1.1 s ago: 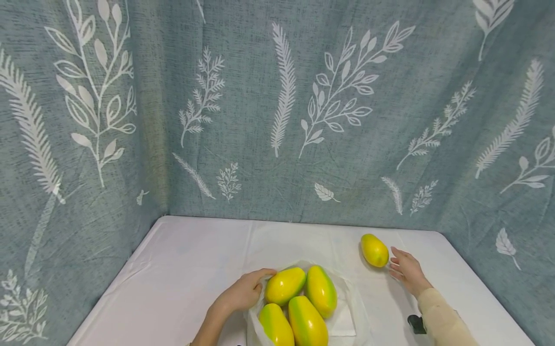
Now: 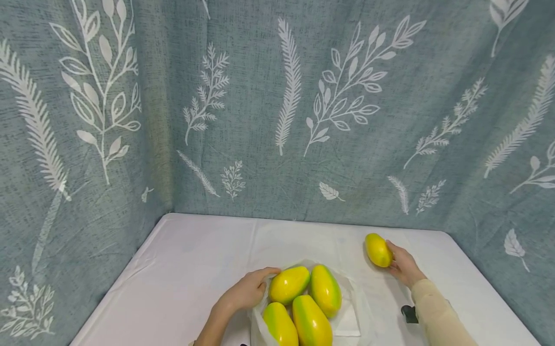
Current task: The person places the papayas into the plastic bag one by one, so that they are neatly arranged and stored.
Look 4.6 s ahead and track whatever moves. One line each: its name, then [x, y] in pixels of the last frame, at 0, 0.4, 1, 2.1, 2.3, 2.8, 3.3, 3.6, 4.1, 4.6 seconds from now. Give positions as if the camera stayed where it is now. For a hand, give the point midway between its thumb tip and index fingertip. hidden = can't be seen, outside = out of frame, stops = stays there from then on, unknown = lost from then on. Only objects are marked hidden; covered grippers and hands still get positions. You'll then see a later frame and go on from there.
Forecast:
yellow-green papaya: [378, 250] [378, 250] [378, 251] [386, 257] [385, 260] [383, 263] [380, 270] [379, 273] [374, 286] [371, 296]
right hand: [375, 241] [371, 242] [372, 245] [379, 250] [379, 253] [377, 256] [375, 261] [374, 264] [369, 274] [365, 283]

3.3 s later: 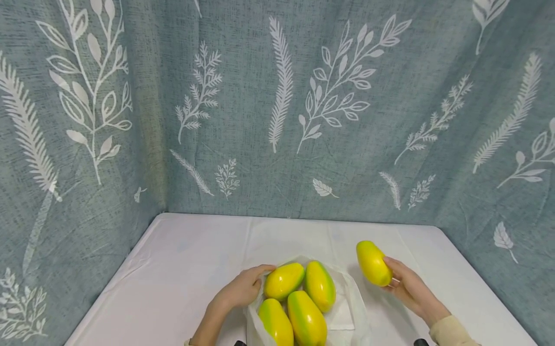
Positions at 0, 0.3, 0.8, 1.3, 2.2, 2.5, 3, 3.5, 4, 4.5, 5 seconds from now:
yellow-green papaya: [373, 263] [372, 267] [367, 279] [364, 289] [360, 291] [355, 297] [353, 303] [344, 309] [345, 315] [346, 320] [346, 322]
right hand: [368, 255] [367, 258] [363, 268] [359, 277] [356, 280] [351, 284] [349, 288] [342, 291] [339, 291] [336, 298] [336, 301]

